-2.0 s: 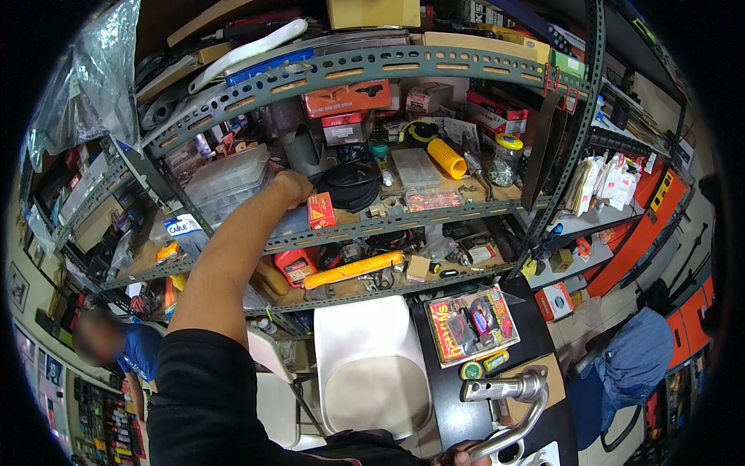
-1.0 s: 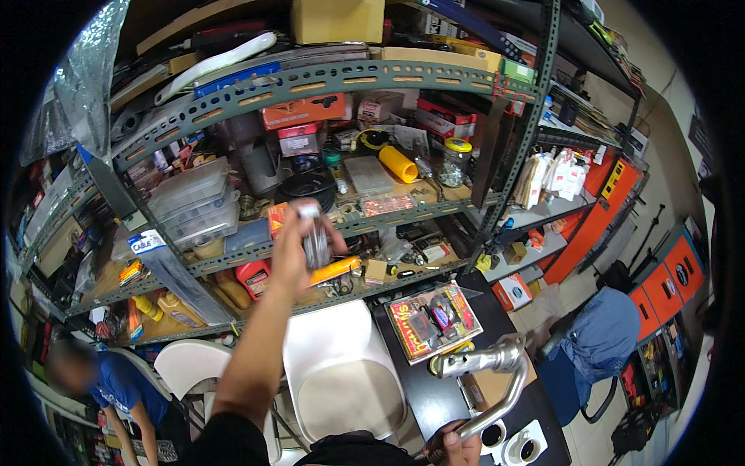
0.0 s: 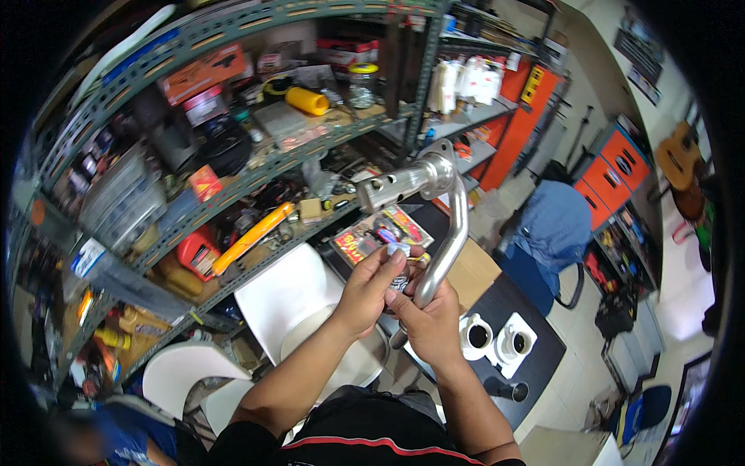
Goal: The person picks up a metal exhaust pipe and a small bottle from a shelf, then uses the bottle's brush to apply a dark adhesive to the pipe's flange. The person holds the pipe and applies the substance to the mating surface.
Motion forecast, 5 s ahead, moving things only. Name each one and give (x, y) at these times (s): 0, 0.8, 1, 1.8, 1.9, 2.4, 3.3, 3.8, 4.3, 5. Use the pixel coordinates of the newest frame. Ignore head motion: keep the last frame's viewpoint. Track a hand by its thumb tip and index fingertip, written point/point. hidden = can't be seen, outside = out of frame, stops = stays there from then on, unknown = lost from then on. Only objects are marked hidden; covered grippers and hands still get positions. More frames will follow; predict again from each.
curved metal exhaust pipe: (452, 245) outside outside outside outside outside outside (618, 465) (616, 465) (625, 465)
small brown adhesive bottle: (398, 275) (503, 458) outside outside outside outside outside outside outside outside
white bottle cap with applicator brush: (398, 250) outside outside outside outside outside outside outside outside outside
left hand: (401, 254)/(419, 251) (499, 453)/(513, 434) outside outside outside outside outside (598, 463)/(597, 457) (596, 463)/(595, 456) outside
right hand: (385, 294)/(398, 261) outside/(523, 462) outside outside outside outside outside outside (589, 461)/outside outside

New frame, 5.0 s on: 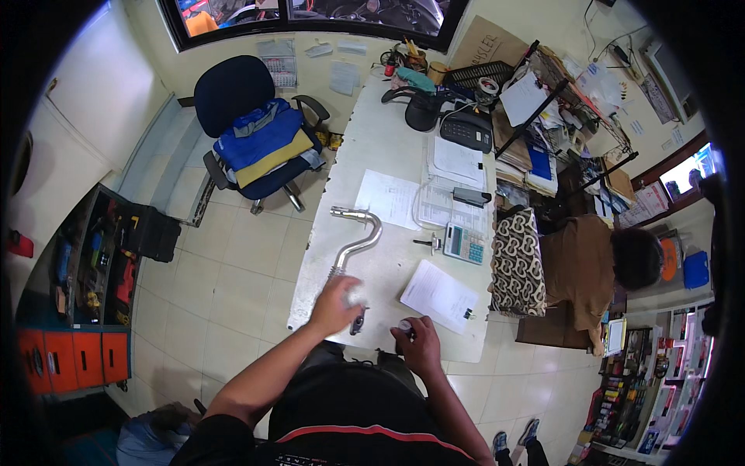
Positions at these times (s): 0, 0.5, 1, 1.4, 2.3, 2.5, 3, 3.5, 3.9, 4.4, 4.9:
small brown adhesive bottle: (403, 337) (416, 320) (367, 340) (330, 354) (308, 365) (299, 358) (304, 353) (299, 343) stops
white bottle cap with applicator brush: (405, 325) (387, 336) (358, 351) (324, 369) (293, 407) (290, 389) (290, 378) (284, 379) (279, 379) (278, 370) (284, 374)
left hand: (365, 308)/(357, 283) (426, 311)/(413, 304) (376, 341)/(366, 336) (346, 357)/(328, 344) (325, 361)/(298, 350) (317, 355)/(295, 347) (323, 346)/(302, 346) (316, 338)/(297, 332) (312, 340)/(289, 338) stops
right hand: (394, 331)/(405, 324) (431, 313)/(447, 305) (347, 358)/(370, 342) (315, 394)/(333, 359) (314, 418)/(288, 403) (306, 404)/(290, 381) (306, 390)/(275, 365) (301, 386)/(267, 369) (301, 382)/(261, 374) (297, 376)/(259, 362) (300, 385)/(271, 362)

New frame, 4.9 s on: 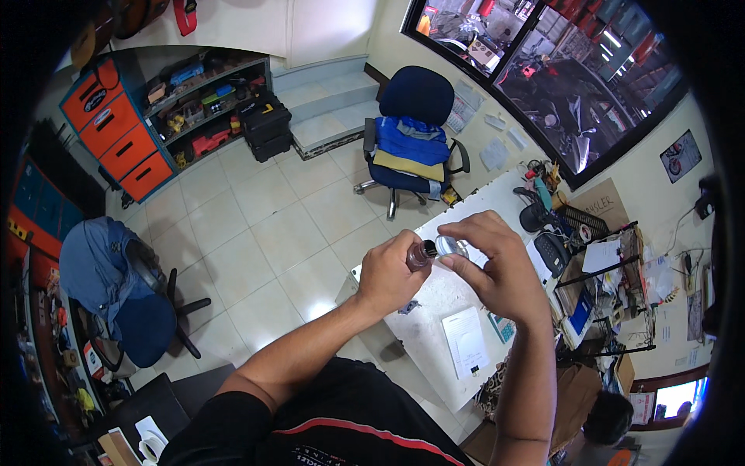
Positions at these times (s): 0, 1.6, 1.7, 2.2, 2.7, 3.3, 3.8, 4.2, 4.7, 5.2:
right hand: (447, 261)/(447, 232) (435, 253)/(460, 253) (437, 247)/(465, 254) (441, 230)/(471, 252) (440, 229)/(471, 256) (442, 226)/(471, 258) (452, 223)/(476, 258) (456, 227)/(478, 258) (454, 236)/(481, 261) (454, 249)/(479, 254)

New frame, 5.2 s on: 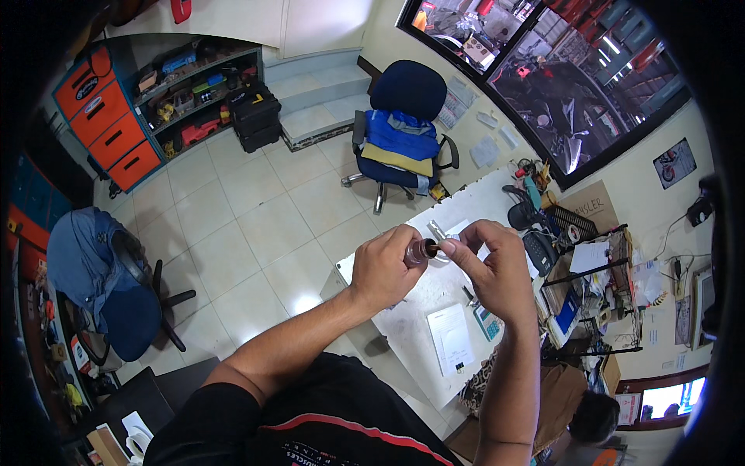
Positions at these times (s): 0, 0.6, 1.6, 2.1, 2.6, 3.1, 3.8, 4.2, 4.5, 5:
white bottle cap with applicator brush: (445, 247) (448, 246) (451, 242) (448, 240) (448, 236) (445, 232) (448, 229) (451, 226) stops
right hand: (441, 246)/(467, 251) (446, 244)/(470, 249) (443, 250)/(465, 240) (444, 248)/(461, 235) (442, 244)/(457, 229) (442, 239)/(456, 223) (448, 234)/(460, 218) (451, 232)/(463, 216) (453, 230)/(467, 215) (458, 230)/(471, 215)

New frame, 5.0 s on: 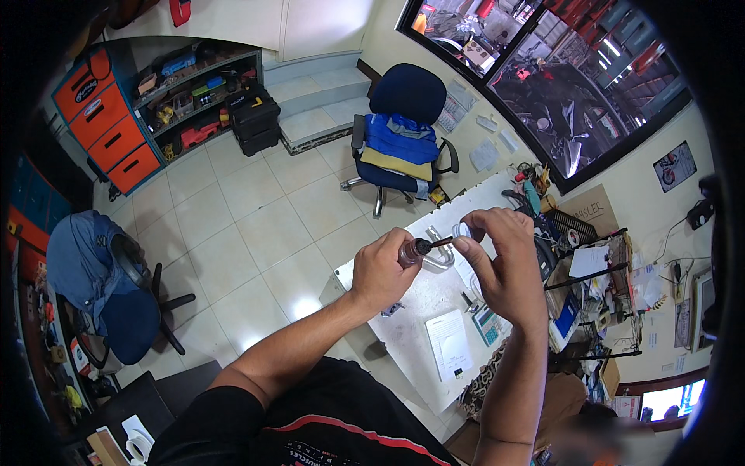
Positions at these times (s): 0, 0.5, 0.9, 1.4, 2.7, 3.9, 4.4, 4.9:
small brown adhesive bottle: (411, 252) (412, 253) (413, 252) (415, 252) (421, 257) (444, 264) (460, 265) (465, 264)
white bottle cap with applicator brush: (454, 236) (459, 237) (465, 236) (473, 239) (483, 260) (505, 279) (503, 288) (499, 284)
left hand: (422, 254)/(408, 243) (425, 255)/(411, 246) (426, 254)/(413, 245) (430, 255)/(415, 245) (431, 263)/(420, 251) (452, 272)/(444, 257) (468, 273)/(458, 259) (474, 271)/(463, 259)
right hand: (456, 242)/(469, 225) (462, 243)/(476, 226) (470, 241)/(483, 224) (480, 245)/(492, 226) (494, 274)/(501, 253) (503, 299)/(523, 283) (495, 309)/(514, 300) (493, 310)/(503, 302)

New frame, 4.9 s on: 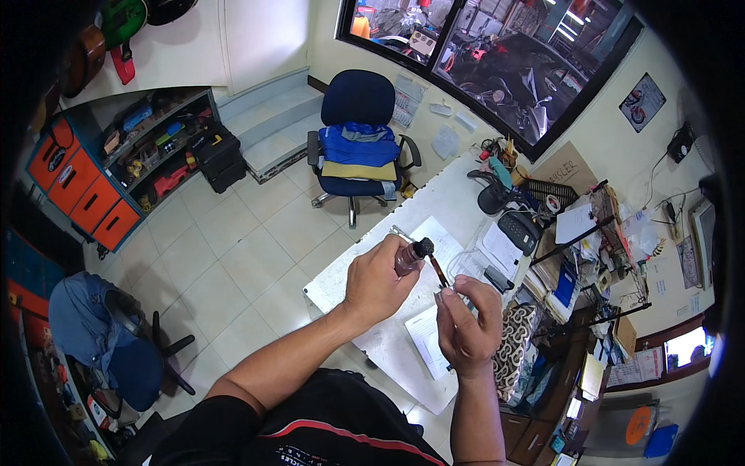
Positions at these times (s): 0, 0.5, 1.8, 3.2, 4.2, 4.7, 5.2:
small brown adhesive bottle: (407, 259) (409, 259) (410, 265) (416, 268) (390, 283) (393, 293) (392, 304)
white bottle cap with applicator brush: (440, 274) (439, 276) (447, 278) (477, 268) (478, 314) (465, 360) (447, 370)
left hand: (419, 264)/(404, 254) (419, 264)/(405, 253) (417, 272)/(406, 258) (426, 276)/(415, 261) (399, 296)/(399, 276) (395, 305)/(402, 289) (391, 315)/(401, 302)
right hand: (442, 302)/(444, 293) (443, 303)/(441, 294) (462, 306)/(456, 291) (493, 282)/(493, 268) (496, 320)/(483, 319) (476, 374)/(466, 366) (456, 385)/(448, 374)

